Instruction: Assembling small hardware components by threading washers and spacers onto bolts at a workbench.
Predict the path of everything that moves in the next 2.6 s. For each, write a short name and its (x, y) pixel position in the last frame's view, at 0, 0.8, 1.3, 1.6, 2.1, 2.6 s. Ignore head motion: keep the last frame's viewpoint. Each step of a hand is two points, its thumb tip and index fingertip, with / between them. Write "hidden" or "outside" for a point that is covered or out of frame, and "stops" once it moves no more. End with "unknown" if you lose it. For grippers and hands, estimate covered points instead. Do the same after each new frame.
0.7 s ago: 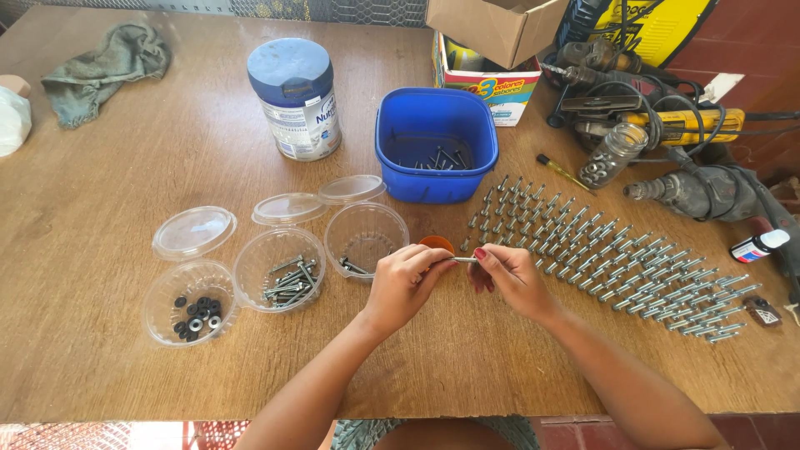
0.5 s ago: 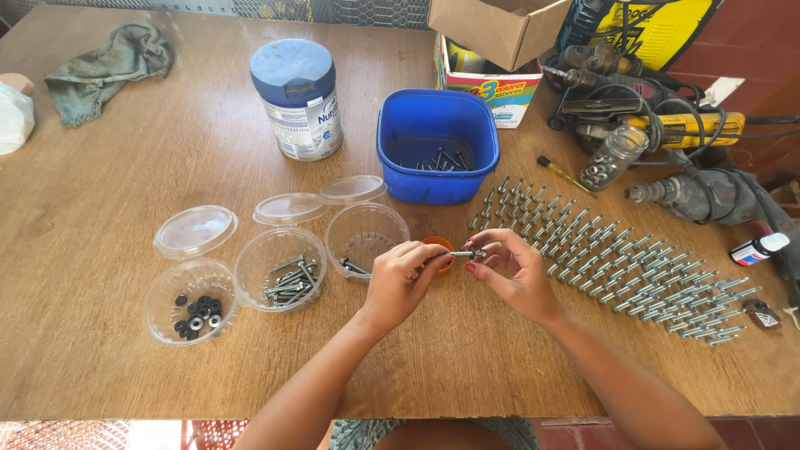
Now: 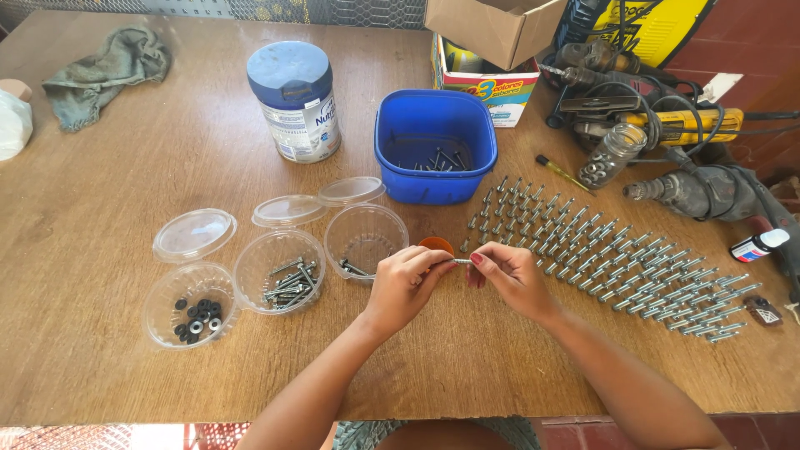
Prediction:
right hand: (474, 255)/(466, 269) (473, 262)/(466, 263) (467, 269)/(474, 241) (468, 267)/(469, 253) (460, 273)/(466, 242) (466, 272)/(465, 255)

